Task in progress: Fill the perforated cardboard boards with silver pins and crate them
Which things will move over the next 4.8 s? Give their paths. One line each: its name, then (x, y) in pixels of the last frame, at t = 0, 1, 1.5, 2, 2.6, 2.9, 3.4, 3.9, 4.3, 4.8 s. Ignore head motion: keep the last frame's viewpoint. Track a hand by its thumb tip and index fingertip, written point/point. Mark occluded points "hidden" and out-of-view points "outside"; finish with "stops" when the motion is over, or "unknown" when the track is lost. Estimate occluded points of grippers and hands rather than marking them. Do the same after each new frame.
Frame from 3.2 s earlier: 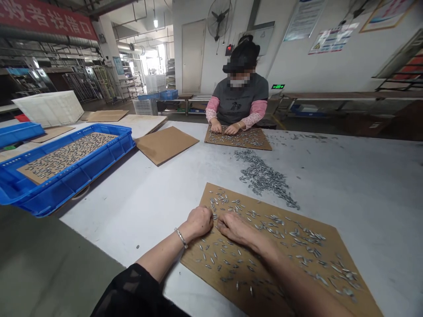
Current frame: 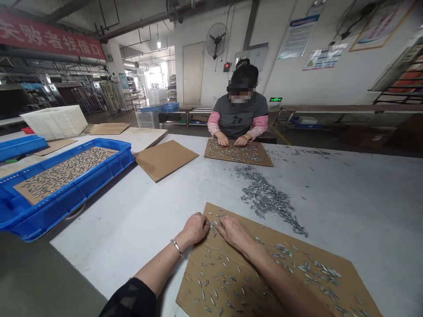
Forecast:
small bunch of silver pins: (213, 225) (234, 231) (243, 242) (240, 235) (238, 228) (241, 231) (245, 233) (233, 235) (232, 236) (230, 228)
left hand: (207, 226)/(209, 229) (209, 222)/(209, 221) (225, 239)/(226, 243) unknown
right hand: (220, 225)/(221, 229) (240, 247)/(237, 251) (256, 254)/(253, 261) (246, 236)/(244, 241) (241, 224)/(240, 228) (247, 225)/(247, 229) (252, 223)/(251, 228) (238, 244)/(238, 251) (242, 245)/(234, 245) (235, 233)/(236, 240)

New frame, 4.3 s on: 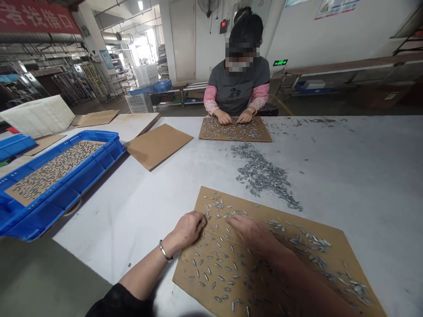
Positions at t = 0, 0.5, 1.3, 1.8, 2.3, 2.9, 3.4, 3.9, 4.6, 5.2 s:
small bunch of silver pins: (225, 217) (224, 210) (210, 209) (223, 211) (237, 231) (230, 216) (211, 202) (232, 215) (250, 240) (234, 218)
left hand: (201, 222)/(204, 227) (200, 222)/(204, 225) (202, 212)/(203, 214) (196, 212)/(197, 214) (206, 241)/(207, 243) (205, 230)/(205, 234) (205, 206)/(208, 210) (200, 205)/(202, 208) (222, 246)/(229, 253) (199, 212)/(202, 217)
right hand: (235, 225)/(227, 225) (228, 215)/(229, 221) (213, 210)/(216, 215) (227, 217)/(229, 222) (246, 249)/(243, 255) (234, 220)/(236, 229) (215, 205)/(216, 210) (237, 221)/(236, 225) (254, 247)/(253, 259) (239, 227)/(237, 230)

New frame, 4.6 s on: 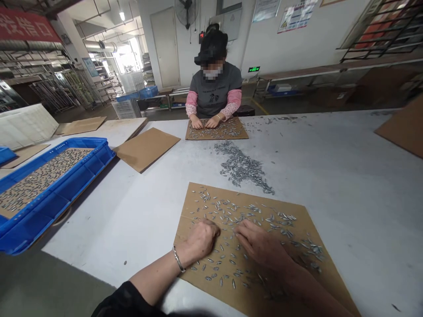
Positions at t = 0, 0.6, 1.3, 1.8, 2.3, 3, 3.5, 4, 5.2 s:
small bunch of silver pins: (234, 225) (221, 209) (202, 205) (204, 199) (209, 194) (209, 194) (210, 195) (206, 196) (205, 196)
left hand: (211, 235)/(217, 240) (189, 206)/(192, 211) (186, 206)/(189, 209) (188, 205)/(192, 208) (190, 201)/(194, 203) (192, 202)/(194, 205) (193, 205)/(194, 207) (192, 193)/(193, 196) (202, 198)/(202, 202)
right hand: (237, 231)/(238, 241) (225, 216)/(224, 220) (203, 211)/(205, 218) (206, 206)/(207, 212) (211, 191)/(211, 195) (214, 191)/(212, 193) (213, 194)/(214, 198) (210, 194)/(210, 196) (207, 197)/(207, 199)

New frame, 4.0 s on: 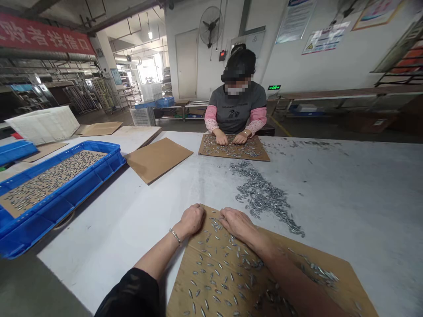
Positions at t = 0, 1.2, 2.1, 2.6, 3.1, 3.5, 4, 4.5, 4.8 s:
small bunch of silver pins: (218, 222) (217, 222) (217, 230) (215, 232) (216, 221) (215, 220) (212, 221) (212, 211) (210, 216)
left hand: (202, 215)/(203, 218) (213, 223)/(213, 227) (202, 234)/(203, 240) (198, 222)/(201, 226) (209, 215)/(210, 219) (205, 217)/(206, 221) (202, 219)/(204, 224) (202, 215)/(205, 218) (200, 210)/(202, 214)
right hand: (222, 220)/(223, 222) (219, 223)/(219, 226) (222, 233)/(221, 236) (220, 234)/(219, 241) (219, 219)/(219, 222) (218, 221)/(219, 225) (213, 223)/(214, 226) (213, 211)/(212, 213) (210, 213)/(211, 215)

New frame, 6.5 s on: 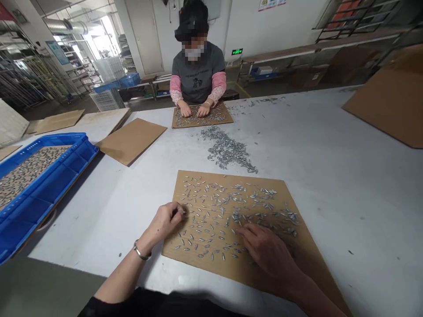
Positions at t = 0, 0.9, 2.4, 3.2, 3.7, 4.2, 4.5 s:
small bunch of silver pins: (237, 222) (229, 219) (213, 191) (206, 191) (211, 191) (207, 192) (212, 189)
left hand: (179, 213)/(181, 218) (193, 236)/(196, 239) (201, 201)/(201, 202) (199, 197)/(200, 200) (203, 206)/(201, 209) (202, 205)/(200, 209) (192, 195)/(191, 199)
right hand: (244, 234)/(239, 238) (233, 219)/(232, 225) (217, 194)/(216, 198) (213, 194)/(211, 198) (216, 196)/(218, 202) (210, 201)/(209, 205) (213, 189)/(216, 196)

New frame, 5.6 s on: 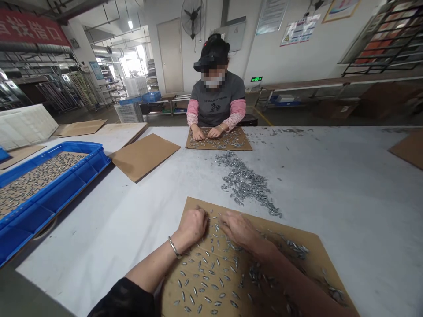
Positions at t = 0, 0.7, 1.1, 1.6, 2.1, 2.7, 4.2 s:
small bunch of silver pins: (219, 221) (220, 215) (208, 210) (213, 213) (216, 216) (216, 219) (208, 218)
left hand: (203, 217)/(204, 221) (177, 215)/(180, 220) stops
right hand: (222, 221)/(224, 228) (225, 214)/(224, 215) (209, 206)/(209, 210) (215, 211)/(214, 213) (219, 216)/(219, 220) (220, 217)/(223, 226) (211, 220)/(214, 228)

